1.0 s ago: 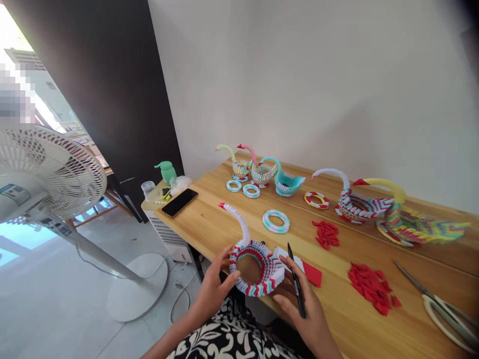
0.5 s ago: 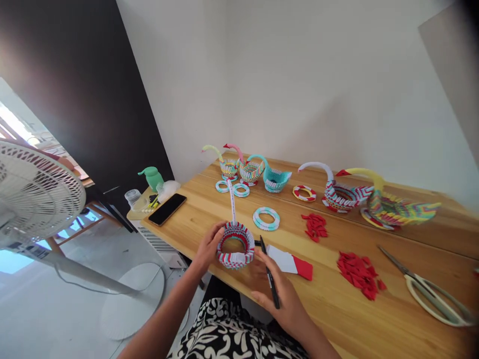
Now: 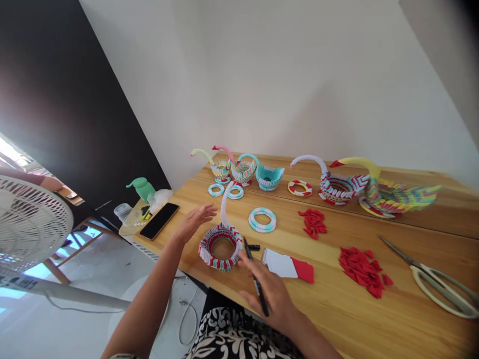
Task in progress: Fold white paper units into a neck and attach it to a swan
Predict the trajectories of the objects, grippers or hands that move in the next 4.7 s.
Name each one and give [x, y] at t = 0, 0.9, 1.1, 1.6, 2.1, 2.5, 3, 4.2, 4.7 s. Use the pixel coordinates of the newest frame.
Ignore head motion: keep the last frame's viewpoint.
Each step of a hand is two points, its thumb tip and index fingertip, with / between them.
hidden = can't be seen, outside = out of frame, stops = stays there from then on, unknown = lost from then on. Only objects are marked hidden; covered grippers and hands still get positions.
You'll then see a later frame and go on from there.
red, white and teal paper swan: [222, 244] [231, 237] [232, 235] [228, 238] [222, 243] [218, 258] [247, 282] [252, 269] [249, 264]
black marker pen: [256, 277] [274, 194] [273, 193] [292, 187] [249, 225] [254, 239] [288, 282] [300, 265] [296, 229]
left hand: [206, 207]/[215, 205] [239, 186]/[237, 180] [239, 185]/[238, 181] [196, 223]/[186, 203] [226, 270]/[194, 239] [211, 278]/[198, 239] [227, 300]/[226, 251] [267, 197]/[273, 195] [256, 191]/[269, 200]
right hand: [246, 293]/[244, 257] [268, 192]/[262, 183] [260, 189]/[259, 186] [278, 177]/[273, 171] [238, 221]/[237, 214] [242, 237]/[238, 224] [268, 286]/[270, 251] [284, 266]/[282, 237] [285, 220]/[280, 206]

